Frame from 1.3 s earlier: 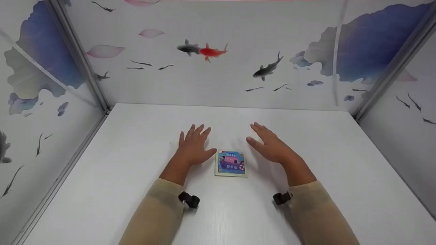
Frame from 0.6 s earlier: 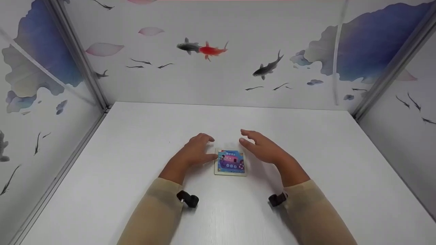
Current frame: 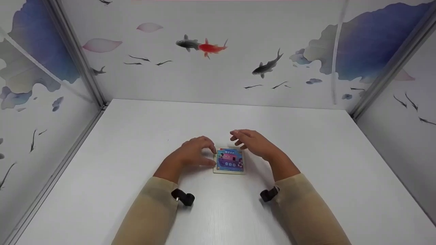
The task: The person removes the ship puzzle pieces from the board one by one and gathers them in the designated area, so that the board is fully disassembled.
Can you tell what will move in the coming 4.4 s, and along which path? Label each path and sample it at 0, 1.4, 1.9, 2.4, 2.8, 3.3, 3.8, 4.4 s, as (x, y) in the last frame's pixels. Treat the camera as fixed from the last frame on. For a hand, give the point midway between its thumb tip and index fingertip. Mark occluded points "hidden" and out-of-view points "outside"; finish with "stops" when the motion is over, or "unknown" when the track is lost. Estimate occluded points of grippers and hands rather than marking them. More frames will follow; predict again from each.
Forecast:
turquoise and pink corner puzzle piece: (221, 152) (221, 152) (221, 150) (221, 149) (222, 150) (226, 148) (240, 144) (257, 145)
right hand: (235, 134) (229, 146) (228, 147) (229, 146) (229, 147) (232, 145) (246, 141) (262, 141)

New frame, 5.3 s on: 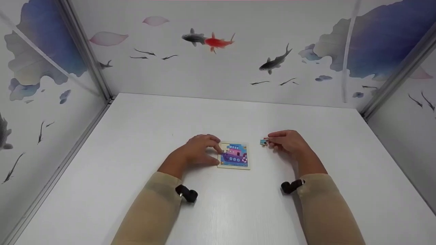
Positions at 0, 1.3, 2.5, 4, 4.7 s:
right hand: (272, 139) (271, 137) (234, 139) (233, 151) (234, 149)

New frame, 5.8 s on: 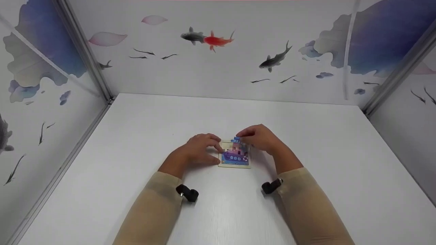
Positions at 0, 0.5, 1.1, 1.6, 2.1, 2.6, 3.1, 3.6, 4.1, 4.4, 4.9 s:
blue puzzle piece with ship cabin windows: (236, 141) (263, 131) (278, 139) (277, 139) (277, 139) stops
right hand: (242, 139) (269, 131) (284, 136) (283, 137) (284, 137) (285, 137) (278, 132) (258, 137) (245, 145) (244, 148) (245, 152)

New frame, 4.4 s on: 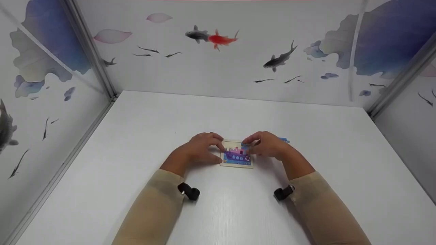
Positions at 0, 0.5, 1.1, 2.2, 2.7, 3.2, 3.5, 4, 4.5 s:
sky-blue corner puzzle piece: (245, 146) (246, 148) (246, 147) (246, 143) (266, 130) (301, 136) (305, 141) (302, 143) (302, 144)
right hand: (247, 148) (247, 151) (247, 151) (251, 142) (272, 128) (304, 131) (309, 136) stops

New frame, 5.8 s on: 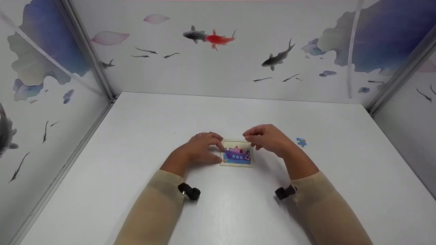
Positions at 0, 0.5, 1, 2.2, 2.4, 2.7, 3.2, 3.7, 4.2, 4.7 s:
purple and pink ship bow puzzle piece: (228, 152) (228, 152) (228, 152) (228, 152) (228, 152) (228, 152) (228, 151) (228, 151) (230, 148) (245, 142)
right hand: (248, 138) (233, 141) (235, 149) (236, 149) (236, 150) (236, 150) (236, 149) (236, 150) (236, 146) (251, 142)

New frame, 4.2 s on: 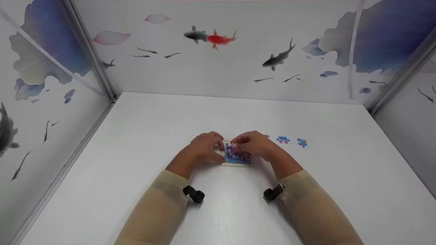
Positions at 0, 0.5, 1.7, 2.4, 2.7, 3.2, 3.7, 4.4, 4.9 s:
purple and pink ship bow puzzle piece: (231, 148) (245, 142) (267, 151) (267, 152) (266, 154) (266, 154) hidden hidden hidden
right hand: (236, 146) (252, 142) (275, 151) (274, 151) (263, 147) (243, 143) (240, 149) stops

